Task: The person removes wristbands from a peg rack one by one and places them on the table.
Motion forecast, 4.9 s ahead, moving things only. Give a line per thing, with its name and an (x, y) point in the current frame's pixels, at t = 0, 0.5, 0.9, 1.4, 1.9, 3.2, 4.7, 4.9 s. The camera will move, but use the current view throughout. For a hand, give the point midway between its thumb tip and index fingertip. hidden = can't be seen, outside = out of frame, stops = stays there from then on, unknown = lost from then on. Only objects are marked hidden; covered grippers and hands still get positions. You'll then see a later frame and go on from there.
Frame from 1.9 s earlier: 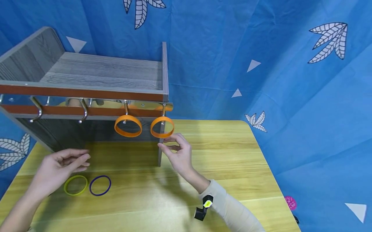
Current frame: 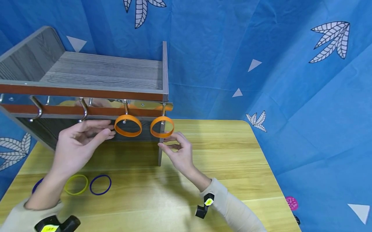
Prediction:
orange wristband: (128, 126) (128, 126) (129, 127) (130, 128) (129, 129) (126, 130) (119, 132) (121, 135)
left hand: (112, 127) (117, 126) (119, 127) (121, 129) (121, 129) (116, 129) (107, 132) (109, 133)

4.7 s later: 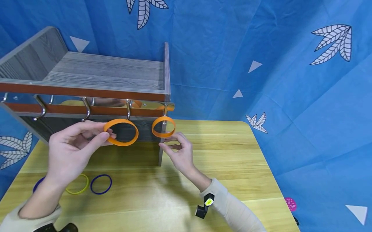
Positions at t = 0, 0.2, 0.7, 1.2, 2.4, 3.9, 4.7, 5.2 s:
orange wristband: (121, 132) (123, 134) (122, 145) (116, 151) (122, 166) (122, 182) stops
left hand: (109, 131) (111, 133) (112, 144) (107, 150) (118, 161) (122, 175) stops

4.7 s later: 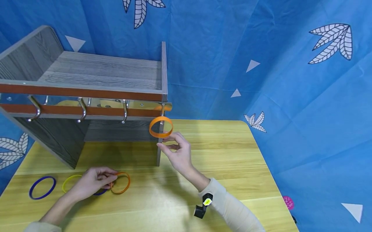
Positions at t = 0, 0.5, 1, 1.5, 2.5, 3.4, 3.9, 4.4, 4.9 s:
left hand: (120, 176) (119, 177) (118, 176) (117, 167) (125, 148) (137, 136) (145, 132) (149, 129) (152, 129)

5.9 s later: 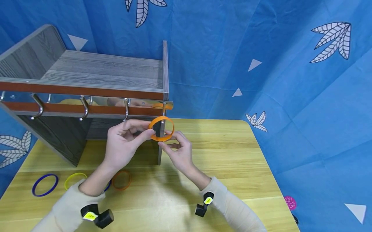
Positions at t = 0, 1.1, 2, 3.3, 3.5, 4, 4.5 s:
orange wristband: (162, 129) (156, 133) (148, 141) (136, 167) (137, 170) (138, 176) (142, 180)
left hand: (154, 129) (149, 131) (140, 137) (133, 162) (134, 164) (137, 170) (142, 173)

